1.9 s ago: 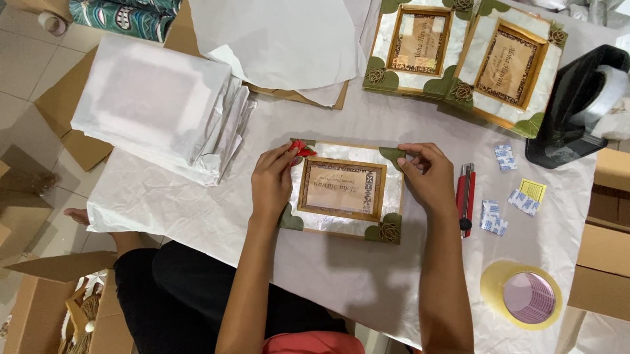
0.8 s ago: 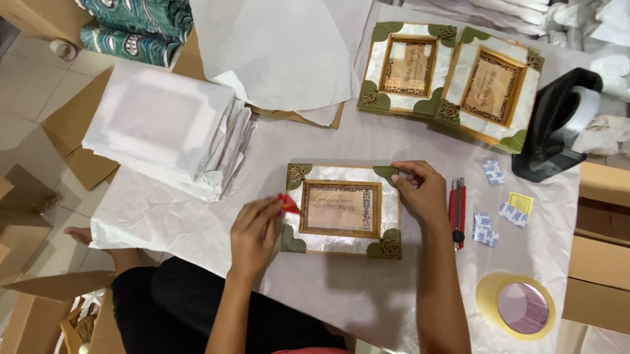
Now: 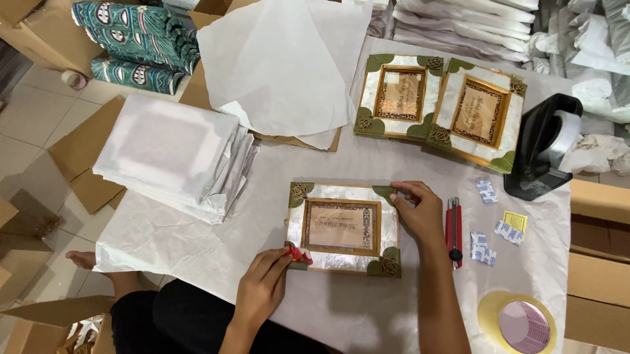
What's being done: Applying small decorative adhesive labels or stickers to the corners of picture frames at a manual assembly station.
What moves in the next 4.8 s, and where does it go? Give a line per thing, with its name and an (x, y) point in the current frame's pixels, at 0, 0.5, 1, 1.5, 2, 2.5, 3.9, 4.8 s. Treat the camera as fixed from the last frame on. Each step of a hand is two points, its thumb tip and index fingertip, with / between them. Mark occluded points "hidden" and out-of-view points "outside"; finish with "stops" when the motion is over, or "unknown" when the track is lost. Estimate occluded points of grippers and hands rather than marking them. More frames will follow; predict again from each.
small red cloth: (299, 255) (293, 260) (303, 222) (297, 249) (304, 219) (302, 222) (298, 216) (302, 213)
left hand: (283, 264)/(291, 253) (279, 268)/(288, 256) (288, 227)/(297, 217) (282, 255)/(294, 247) (290, 224)/(298, 212) (298, 233)/(296, 216) (286, 217)/(296, 210) (290, 217)/(299, 208)

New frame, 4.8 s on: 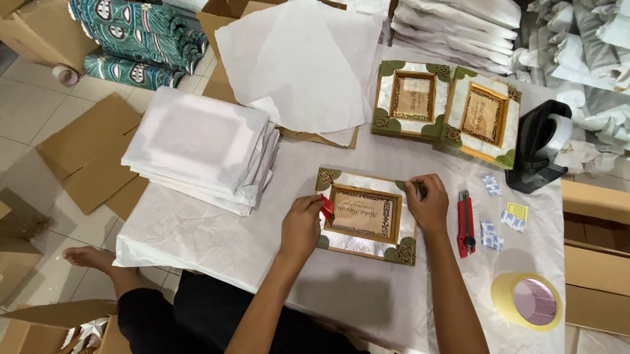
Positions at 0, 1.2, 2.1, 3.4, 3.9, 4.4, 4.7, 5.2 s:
small red cloth: (327, 207) (333, 192) (326, 209) (331, 196) (322, 212) (325, 183) (320, 201) (330, 184)
left hand: (315, 212)/(323, 203) (322, 196)/(328, 188) (315, 214)/(323, 207) (331, 203)/(329, 195) (317, 220)/(325, 216) (322, 197)/(326, 194) (313, 217)/(322, 212) (326, 190)/(331, 185)

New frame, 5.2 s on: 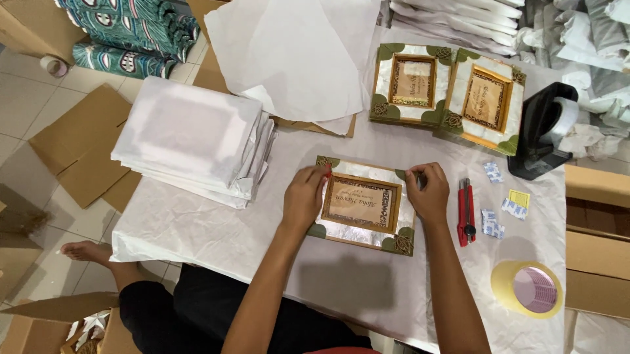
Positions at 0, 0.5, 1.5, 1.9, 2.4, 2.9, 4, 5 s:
small red cloth: (327, 173) (323, 185) (325, 179) (322, 190) (327, 179) (325, 189) stops
left hand: (323, 179)/(328, 173) (311, 194)/(322, 187) (315, 185)/(325, 180) (311, 197)/(323, 192) (320, 184)/(329, 181) (314, 194)/(327, 189) stops

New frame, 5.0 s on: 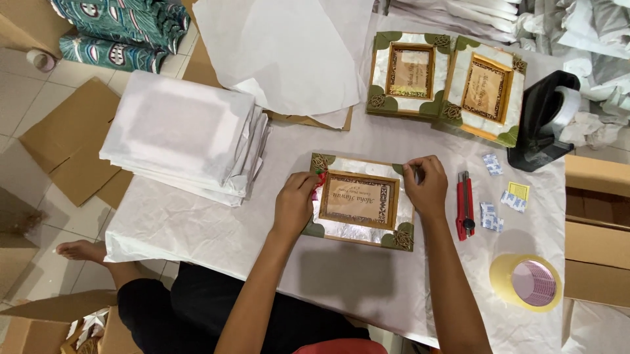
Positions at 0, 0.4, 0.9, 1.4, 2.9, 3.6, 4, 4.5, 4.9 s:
small red cloth: (319, 182) (316, 194) (322, 171) (320, 187) (317, 200) (321, 180) (317, 196) (321, 180) (321, 182)
left hand: (308, 187)/(320, 181) (305, 202)/(317, 196) (315, 175)/(323, 169) (308, 197)/(320, 191) (303, 207)/(318, 202) (309, 186)/(323, 180) (304, 202)/(318, 199) (310, 182)/(323, 179) (309, 187)/(322, 182)

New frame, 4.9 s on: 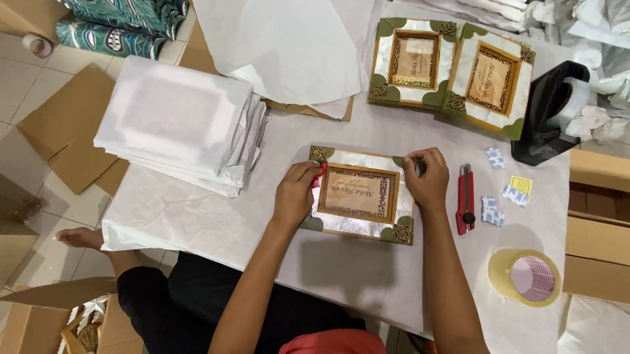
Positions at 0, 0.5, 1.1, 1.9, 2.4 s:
small red cloth: (319, 173) (317, 182) (322, 165) (314, 191) (321, 167)
left hand: (307, 178)/(320, 173) (304, 190)/(318, 183) (312, 170)/(323, 165) (300, 204)/(316, 196) (310, 174)/(322, 163)

